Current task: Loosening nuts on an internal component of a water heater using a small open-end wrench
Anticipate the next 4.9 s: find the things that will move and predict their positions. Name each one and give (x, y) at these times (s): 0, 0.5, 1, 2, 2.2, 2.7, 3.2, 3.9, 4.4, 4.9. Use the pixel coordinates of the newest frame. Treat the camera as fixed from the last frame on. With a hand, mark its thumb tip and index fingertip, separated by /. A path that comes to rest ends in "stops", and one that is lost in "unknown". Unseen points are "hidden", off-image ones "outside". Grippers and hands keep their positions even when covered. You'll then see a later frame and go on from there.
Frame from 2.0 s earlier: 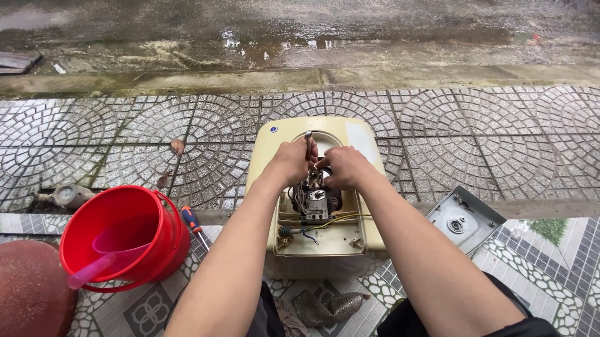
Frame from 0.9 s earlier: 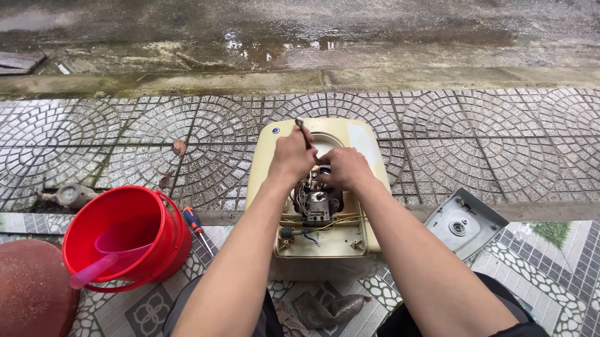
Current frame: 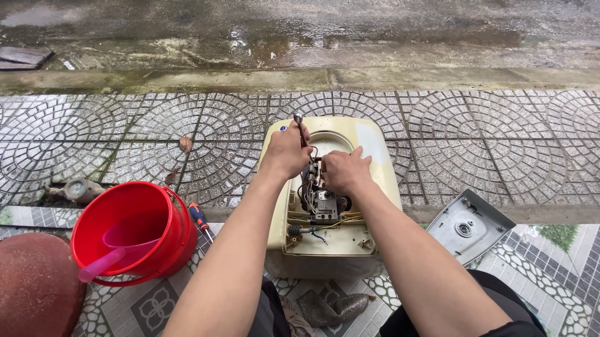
small metal wrench: (303, 137) (306, 140) (308, 147) (328, 153) (326, 152) (320, 150) (320, 151) (315, 151) (317, 149) (323, 148)
left hand: (310, 150)/(306, 144) (312, 151)/(309, 145) (312, 156)/(313, 151) (323, 162)/(329, 157) (323, 163)/(328, 158) (321, 161)/(323, 158) (323, 161)/(324, 158) (321, 163)/(322, 159) (321, 167)/(323, 157) (320, 151)/(325, 156)
right hand: (326, 175)/(325, 176) (331, 185)/(322, 177) (330, 177)/(324, 168) (326, 188)/(326, 168) (325, 188)/(325, 168) (323, 184)/(327, 166) stops

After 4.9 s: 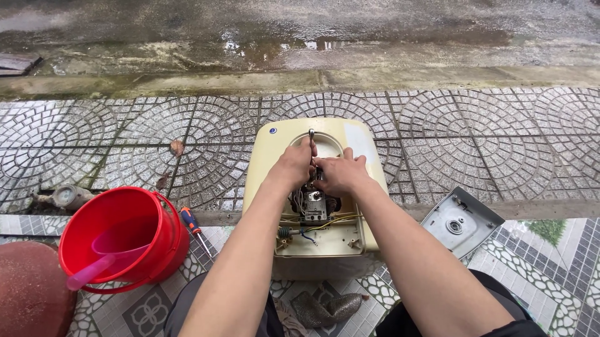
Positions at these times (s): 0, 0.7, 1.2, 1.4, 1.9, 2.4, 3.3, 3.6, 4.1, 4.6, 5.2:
small metal wrench: (311, 149) (289, 135) (290, 137) (288, 138) (298, 141) (309, 149) (308, 148) (309, 147) (282, 135) (279, 137) (304, 147)
left hand: (308, 152)/(314, 157) (298, 151)/(292, 140) (298, 156)/(294, 144) (295, 158)/(291, 146) (302, 159)/(300, 149) (310, 165)/(312, 155) (311, 167)/(312, 158) (313, 165)/(313, 156) (297, 150)/(289, 141) (290, 152)/(283, 143) (310, 166)/(310, 157)
right hand: (315, 182)/(317, 169) (310, 180)/(310, 175) (312, 176)/(310, 170) (312, 178)/(310, 171) (314, 174)/(314, 172) (318, 183)/(319, 173) (320, 187)/(321, 173) (318, 188)/(320, 172) (316, 188)/(312, 173) (316, 187)/(312, 180) (315, 185)/(318, 174)

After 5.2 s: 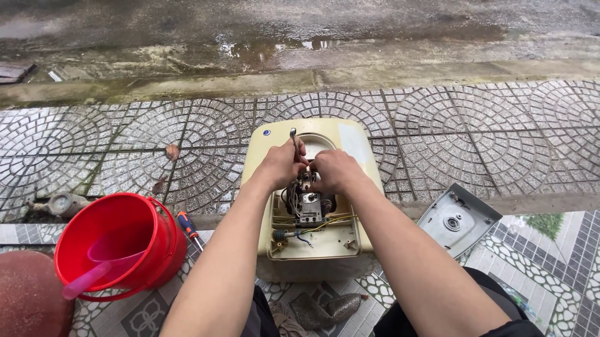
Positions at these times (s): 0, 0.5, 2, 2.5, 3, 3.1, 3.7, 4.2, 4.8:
right hand: (309, 186)/(313, 175) (307, 184)/(311, 174) (304, 182)/(305, 172) (307, 178)/(307, 173) (310, 177)/(310, 176) (311, 176)/(310, 174) (316, 183)/(315, 170) (320, 180)/(319, 166) (312, 179)/(312, 168)

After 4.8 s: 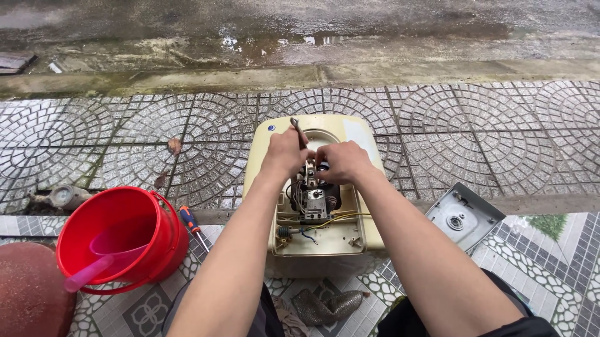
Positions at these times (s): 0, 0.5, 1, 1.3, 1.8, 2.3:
small metal wrench: (302, 138) (289, 135) (302, 144) stops
left hand: (311, 154)/(306, 147) (298, 146)/(291, 142) (307, 158)/(304, 152) (313, 160)/(311, 154) (313, 162)/(312, 156) (312, 157)/(304, 148)
right hand: (318, 175)/(317, 164) (308, 181)/(309, 172) (311, 176)/(309, 171) (319, 163)/(312, 156) (315, 172)/(312, 165) (313, 174)/(310, 164)

